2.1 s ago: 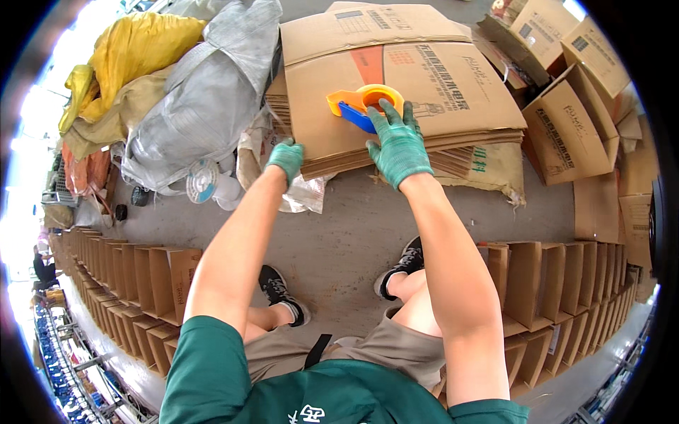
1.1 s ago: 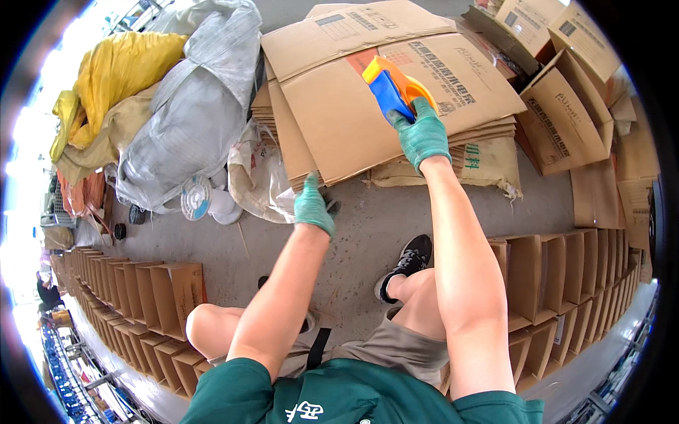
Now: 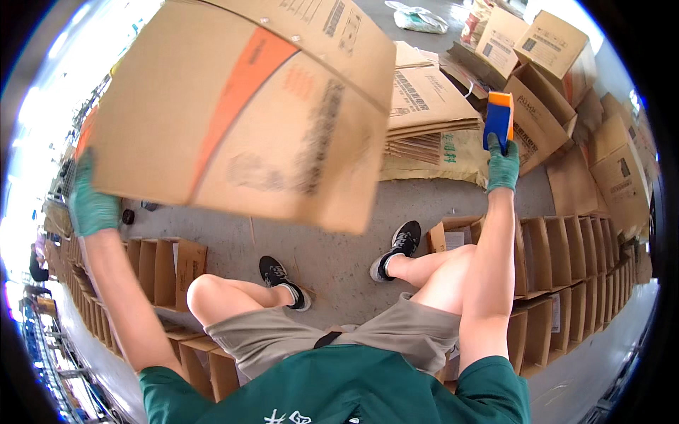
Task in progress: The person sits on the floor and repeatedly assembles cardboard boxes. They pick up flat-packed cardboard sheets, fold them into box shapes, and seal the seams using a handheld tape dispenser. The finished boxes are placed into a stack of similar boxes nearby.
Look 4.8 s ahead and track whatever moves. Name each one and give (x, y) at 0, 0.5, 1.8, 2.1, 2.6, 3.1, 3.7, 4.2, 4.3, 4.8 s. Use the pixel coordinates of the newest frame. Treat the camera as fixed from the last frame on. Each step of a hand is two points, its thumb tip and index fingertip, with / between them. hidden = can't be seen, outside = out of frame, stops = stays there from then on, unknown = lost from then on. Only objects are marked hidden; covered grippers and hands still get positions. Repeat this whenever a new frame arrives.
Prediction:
blue and orange tape dispenser: (499, 120) (377, 98) (322, 125) stops
cardboard box with orange print: (244, 111) (171, 150) (201, 233) (193, 231) (209, 246) (227, 241) (238, 240) (269, 224) (276, 222) (270, 237)
right hand: (486, 133)/(491, 135) (376, 108)/(386, 99) (293, 164)/(266, 135) (310, 191)/(282, 181) (292, 236)/(277, 248) (233, 222)/(204, 193) (253, 225)/(244, 212) (266, 142)/(263, 132) (302, 93)/(306, 77) (335, 228)/(337, 199)

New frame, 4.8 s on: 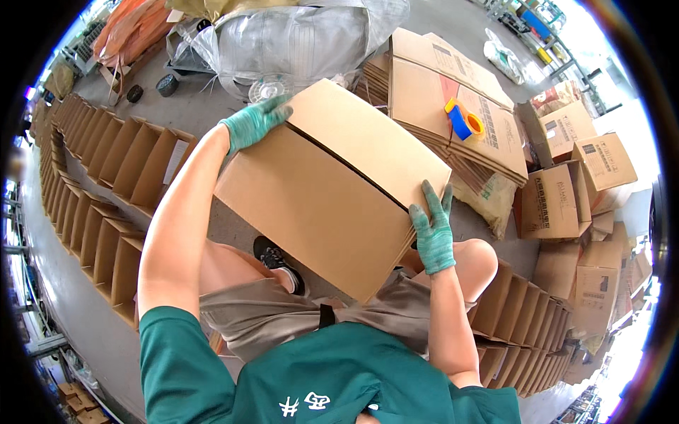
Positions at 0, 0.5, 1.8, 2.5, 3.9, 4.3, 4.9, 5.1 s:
blue and orange tape dispenser: (464, 120) (464, 120) (461, 118) (382, 160) (370, 167) (372, 166) (489, 219) (455, 211)
cardboard box with orange print: (334, 185) (335, 182) (359, 169) (326, 187) (325, 196) (320, 199) (354, 183) (364, 183)
left hand: (284, 102)/(285, 96) (269, 132)/(268, 115) (269, 148)/(274, 125) (276, 138)/(276, 116) (250, 152)/(256, 155) (278, 146)/(281, 109) (284, 192)/(306, 144) (302, 190)/(322, 155)
right hand: (409, 210)/(421, 185) (401, 189)/(417, 160) (462, 129)/(467, 108) (407, 158)/(400, 152) (390, 169)/(396, 168) (389, 167)/(395, 167) (497, 227)/(504, 220) (460, 222)/(460, 198)

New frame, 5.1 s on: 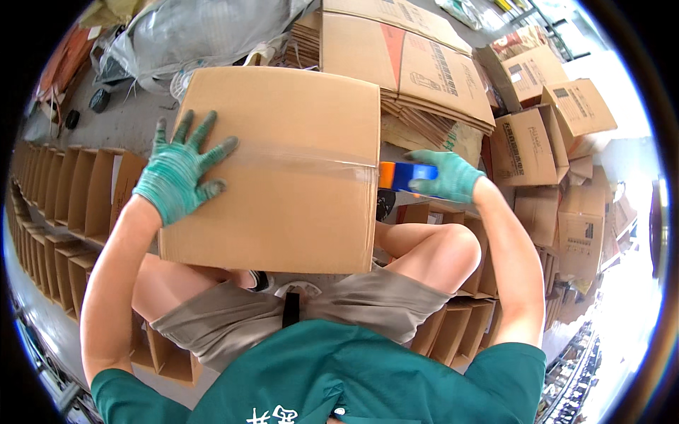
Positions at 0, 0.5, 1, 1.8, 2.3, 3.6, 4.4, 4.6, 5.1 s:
blue and orange tape dispenser: (408, 176) (412, 171) (394, 65) (402, 65) (402, 65) (402, 65) (402, 65) (395, 65) (400, 72)
cardboard box with orange print: (278, 170) (262, 166) (272, 172) (272, 151) (263, 148) (613, 178) stops
left hand: (221, 187)/(236, 141) (388, 196)/(372, 178) (398, 187)/(385, 177) (178, 135)/(197, 142) (106, 220)/(128, 185) (470, 118)/(488, 88) (268, 125)/(269, 103) (277, 114)/(275, 99) (337, 97)/(326, 79)
right hand: (418, 187)/(415, 156) (395, 188)/(391, 177) (395, 79)/(399, 60) (347, 161)/(341, 152) (426, 252)/(449, 179) (561, 229)/(572, 223) (463, 165)/(467, 156) (410, 92)/(417, 70) (402, 93)/(410, 84)

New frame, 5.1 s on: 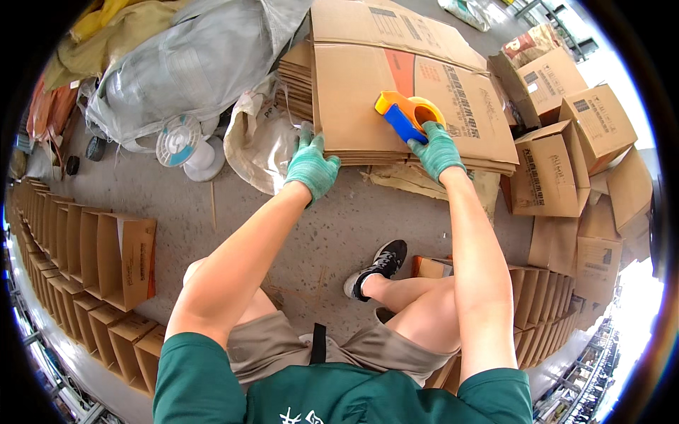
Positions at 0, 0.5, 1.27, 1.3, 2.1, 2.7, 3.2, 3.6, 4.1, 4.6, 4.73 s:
blue and orange tape dispenser: (410, 116) (431, 120) (462, 104) (472, 104) (540, 153) (411, 108) (423, 136) stops
cardboard box with orange print: (403, 85) (411, 93) (411, 86) (412, 88) (233, 134) (194, 203) (180, 250) (181, 265) (199, 277) (221, 273) (249, 246)
left hand: (337, 159)/(323, 133) (358, 155)/(355, 150) (374, 123)/(368, 124) (371, 124)/(366, 124) unknown
right hand: (413, 141)/(422, 127) (431, 143)/(442, 131) (460, 126)/(473, 119) (469, 127)/(481, 120) (530, 158)/(532, 158) (410, 122)/(423, 111) (210, 195)/(154, 155) (273, 290)/(227, 300) (321, 388)/(305, 410) (244, 338)/(220, 342) (232, 286)/(183, 277)

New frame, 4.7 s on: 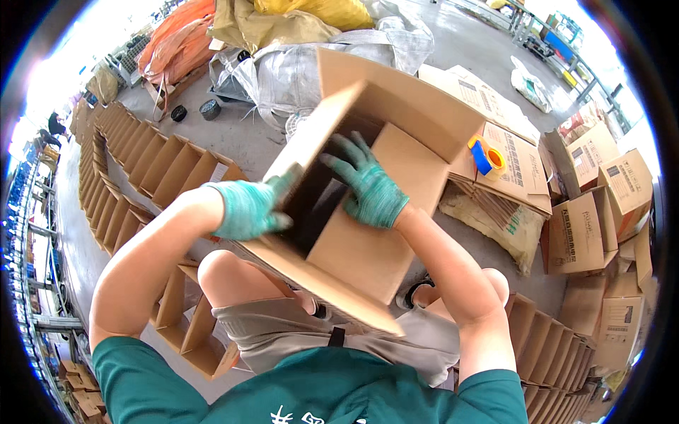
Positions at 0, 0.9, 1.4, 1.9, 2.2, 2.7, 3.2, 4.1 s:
blue and orange tape dispenser: (486, 157) (486, 157) (486, 157) (486, 157) (486, 157) (475, 150) (476, 143) (403, 201)
cardboard box with orange print: (355, 196) (357, 184) (343, 204) (352, 211) (351, 211) (361, 216) (357, 215) (344, 225)
left hand: (275, 218)/(289, 167) (291, 168)/(286, 142) (300, 163)/(292, 130) (293, 163)/(293, 146) (292, 166)/(292, 147) (289, 176)/(293, 155) (290, 174)/(295, 154) (334, 171)/(352, 194)
right hand: (353, 193)/(330, 165) (383, 151)/(367, 143) (427, 191)/(420, 173) (416, 207)/(416, 191) (411, 212)/(418, 193) (475, 161)/(483, 145) (488, 145)/(487, 130) (425, 197)/(428, 201)

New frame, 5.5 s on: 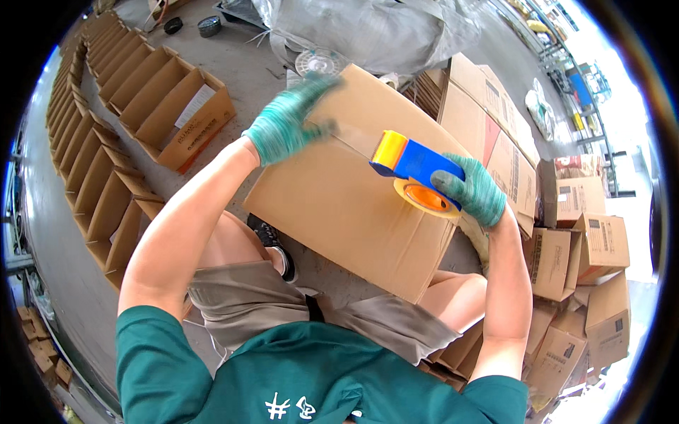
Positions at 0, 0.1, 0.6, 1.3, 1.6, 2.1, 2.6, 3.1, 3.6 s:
blue and orange tape dispenser: (418, 173) (421, 173) (500, 260) (454, 246) (489, 173) (486, 158) stops
cardboard box with orange print: (350, 191) (353, 192) (372, 185) (376, 177) (368, 183) (382, 182) (362, 178) (383, 197) (588, 339)
left hand: (324, 132)/(326, 89) (331, 168)/(361, 111) (315, 174)/(356, 133) (444, 246)/(439, 233) (448, 245)/(435, 232) (431, 201)/(451, 189) (299, 121)/(291, 113) (275, 117)/(280, 113) unknown
right hand: (431, 177)/(430, 180) (436, 178)/(434, 182) (506, 267)/(512, 264) (439, 253)/(438, 245) (485, 181)/(487, 169) (466, 188)/(467, 182) (424, 216)/(434, 208) (448, 260)/(450, 237) outside/(570, 376)

